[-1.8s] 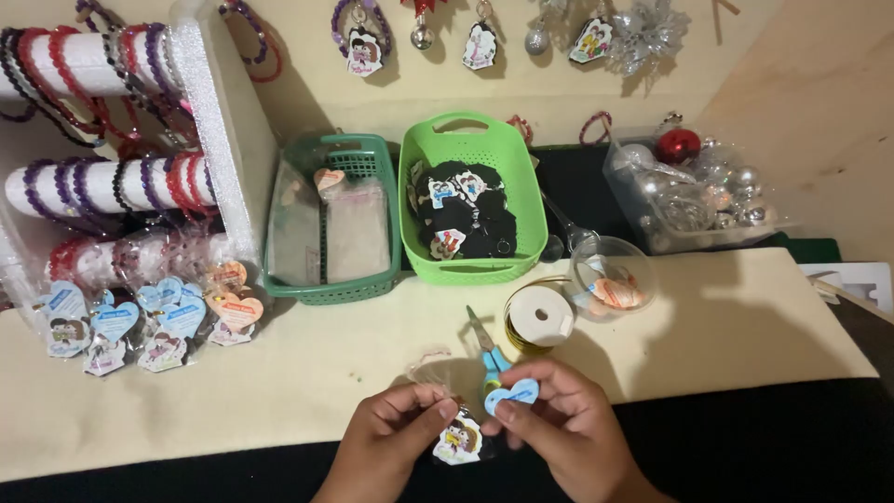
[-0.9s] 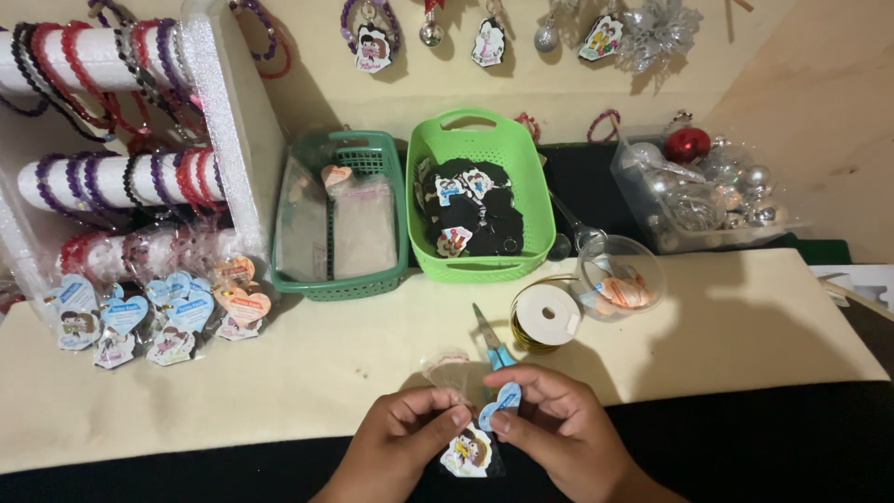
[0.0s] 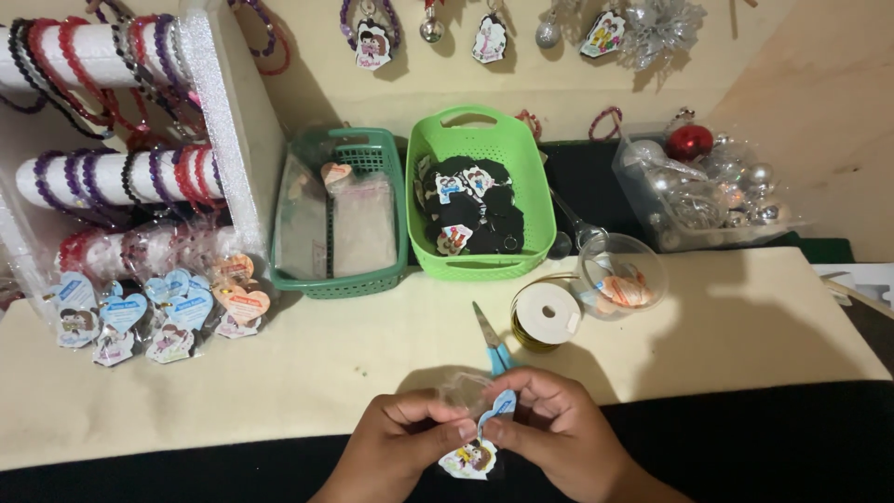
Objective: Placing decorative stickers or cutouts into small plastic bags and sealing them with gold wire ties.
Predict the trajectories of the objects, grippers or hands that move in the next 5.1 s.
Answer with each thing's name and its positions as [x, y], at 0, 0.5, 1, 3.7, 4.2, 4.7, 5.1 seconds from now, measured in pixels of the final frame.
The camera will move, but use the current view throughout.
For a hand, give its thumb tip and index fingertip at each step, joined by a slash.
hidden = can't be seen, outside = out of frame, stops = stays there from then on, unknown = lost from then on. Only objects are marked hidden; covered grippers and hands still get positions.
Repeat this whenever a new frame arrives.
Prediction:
bagged cartoon cutout with yellow figure: [469, 456] [469, 451] [480, 467] hidden [63, 359] stops
blue heart-shaped tag: [497, 409] [506, 409] [507, 410] hidden [94, 332] stops
left hand: [464, 432]/[468, 429] [465, 431]/[474, 417] [460, 437]/[473, 425] outside [323, 292]/[323, 270] [338, 231]/[333, 226] [325, 222]/[328, 220]
right hand: [493, 431]/[485, 401] [495, 424]/[500, 406] [495, 431]/[501, 409] unknown

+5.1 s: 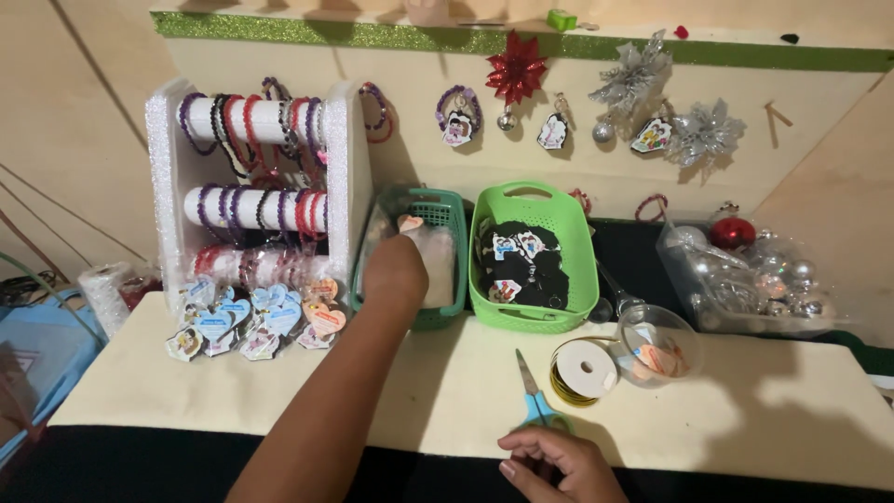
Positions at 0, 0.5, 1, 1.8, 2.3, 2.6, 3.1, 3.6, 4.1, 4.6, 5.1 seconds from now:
small clear plastic bag: hidden [410, 261] [500, 399] [507, 442] [526, 447] [519, 452] [515, 460] [513, 462] [513, 459] [515, 448] [524, 444]
left hand: [407, 262]/[409, 262] [419, 247]/[410, 247] [478, 406]/[484, 394] [501, 460]/[504, 457] [513, 472]/[517, 467] [509, 467]/[510, 465] stops
right hand: [508, 470]/[503, 445] [509, 473]/[504, 445] [541, 442]/[529, 421] [518, 454]/[515, 410] [523, 470]/[528, 457] [559, 442]/[559, 427] [643, 361]/[624, 326] [628, 357]/[628, 337] [658, 360]/[645, 344] [537, 279]/[533, 259] [537, 260]/[500, 239]

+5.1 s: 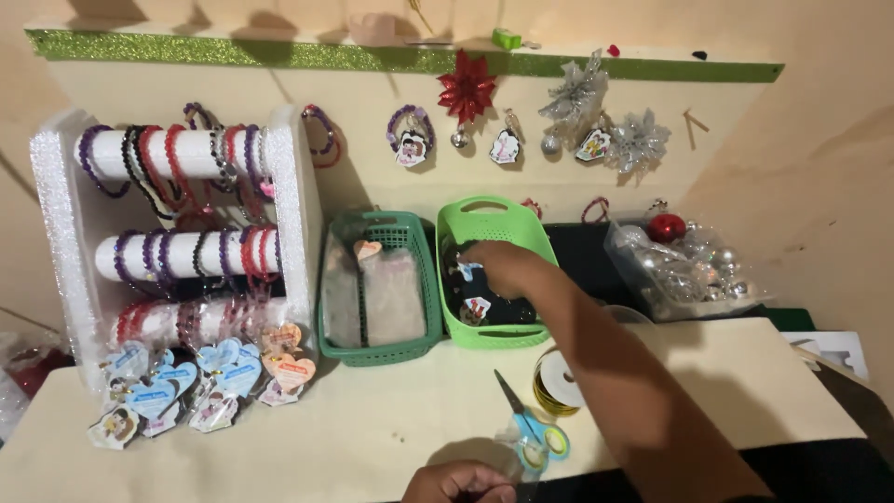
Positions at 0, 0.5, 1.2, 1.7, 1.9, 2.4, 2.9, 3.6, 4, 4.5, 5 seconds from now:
small clear plastic bag: [515, 465] [519, 469] [506, 463] [495, 475] [498, 481] [505, 492] [505, 492] [503, 490] [502, 477] [504, 470] [502, 465]
white and pink cartoon cutout: hidden hidden [489, 230] [544, 425] [533, 431] [513, 464] [512, 459] [508, 469] [514, 460] [518, 457] [505, 456]
left hand: [506, 489]/[501, 488] [507, 490]/[505, 487] [493, 480]/[492, 476] [494, 480]/[491, 473] [497, 489]/[497, 477] [502, 492]/[511, 483] [497, 487]/[508, 490] [501, 484]/[504, 475] [492, 478]/[492, 474] [494, 472]/[485, 425] [482, 467]/[486, 457]
right hand: [499, 274]/[460, 257] [484, 266]/[472, 242] [498, 239]/[496, 226] [572, 435]/[576, 407] [561, 445]/[561, 418] [550, 463]/[534, 440] [552, 449]/[539, 430] [534, 469]/[520, 448] [541, 459]/[529, 443] [543, 468]/[533, 450] [547, 467]/[528, 440]

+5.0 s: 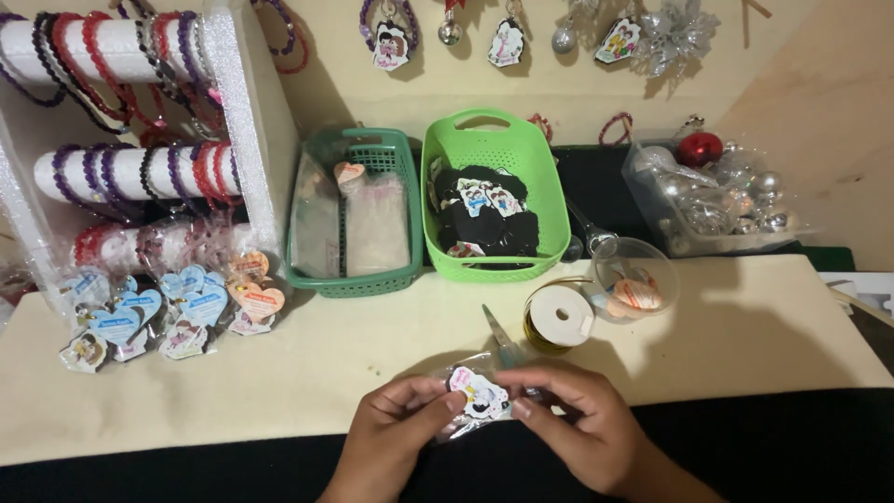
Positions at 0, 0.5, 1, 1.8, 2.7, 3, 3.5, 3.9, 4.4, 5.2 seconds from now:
small clear plastic bag: [475, 402] [488, 398] [485, 400] [496, 394] [483, 386] [486, 390] [447, 369] [469, 387] [473, 392] [474, 408]
white and pink cartoon cutout: [479, 394] [469, 406] [465, 410] [467, 396] [443, 395] [447, 400] [437, 391] [453, 408] [454, 414] [478, 438]
left hand: [455, 403]/[461, 393] [459, 409]/[466, 398] [460, 414]/[467, 400] [454, 406]/[464, 401] [453, 402]/[458, 399] [456, 407]/[462, 401] [448, 398]/[440, 383] [465, 419]/[453, 411] [469, 424]/[461, 399] [462, 420]/[467, 404]
right hand: [522, 408]/[504, 379] [512, 431]/[491, 391] [504, 427]/[496, 411] [507, 417]/[500, 392] [500, 443]/[476, 393] [508, 432]/[478, 397] [530, 386]/[535, 354] [499, 409]/[493, 399] [497, 416]/[491, 411] [495, 407]/[490, 401]

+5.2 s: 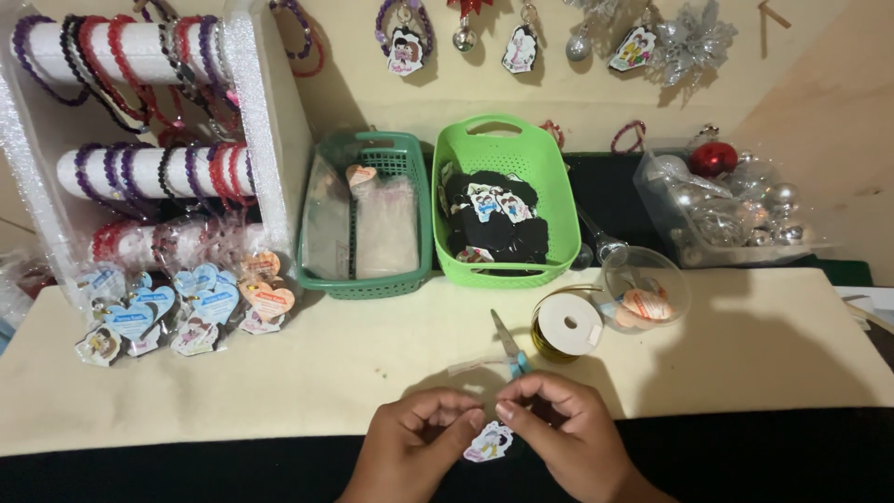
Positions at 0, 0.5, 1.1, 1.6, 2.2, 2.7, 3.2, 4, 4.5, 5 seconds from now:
small clear plastic bag: [485, 412] [479, 414] [478, 416] [481, 421] [478, 420] [486, 422] [481, 430] [488, 429] stops
white and pink cartoon cutout: [489, 443] [480, 444] [478, 442] [482, 453] [481, 455] [493, 450] [481, 462] [487, 447] [489, 453] [486, 459]
left hand: [473, 425]/[478, 409] [474, 422]/[478, 414] [474, 422]/[476, 414] [475, 435]/[479, 424] [472, 423]/[477, 418] [481, 437]/[488, 422] [474, 431]/[479, 421] [474, 431]/[480, 420] [477, 427]/[490, 406] [482, 434]/[494, 418]
right hand: [506, 412]/[501, 406] [501, 415]/[499, 406] [501, 422]/[496, 413] [500, 426]/[494, 414] [495, 430]/[495, 418] [496, 423]/[494, 416] [498, 428]/[493, 417] [507, 430]/[507, 433] [501, 427]/[491, 417] [501, 427]/[513, 408]

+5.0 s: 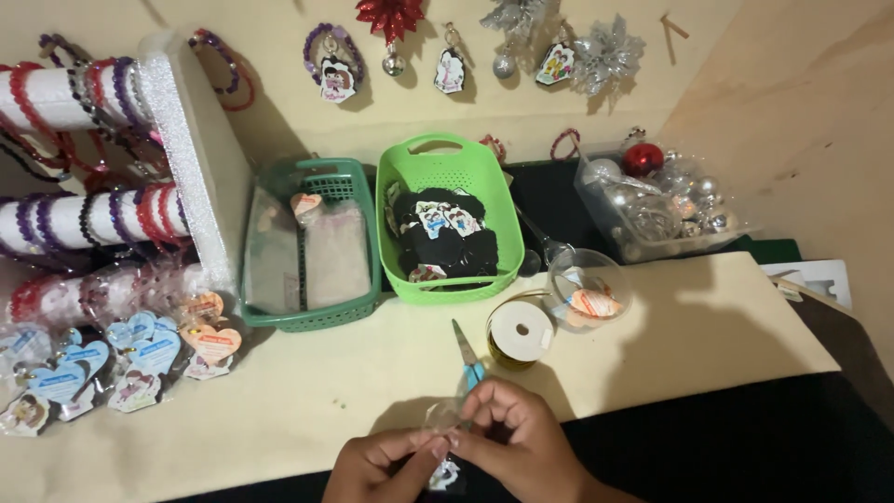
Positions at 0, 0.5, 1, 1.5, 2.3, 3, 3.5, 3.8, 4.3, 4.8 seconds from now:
small clear plastic bag: [444, 444] [455, 474] [469, 454] [462, 450] [467, 456] [405, 418] stops
white and pink cartoon cutout: [444, 475] [449, 488] [455, 502] [453, 499] [427, 476] [407, 458] stops
left hand: [439, 451]/[451, 433] [456, 486]/[464, 489] [461, 484]/[460, 485] [454, 478]/[458, 476] [452, 485]/[457, 487] [401, 423]/[414, 425] stops
right hand: [456, 441]/[467, 421] [471, 470]/[462, 446] [474, 425]/[477, 420] [484, 409]/[480, 421] [471, 424]/[473, 426] [472, 374]/[475, 326] [516, 377]/[500, 343] [504, 378]/[496, 349] [508, 381]/[504, 355] [507, 385]/[497, 358]

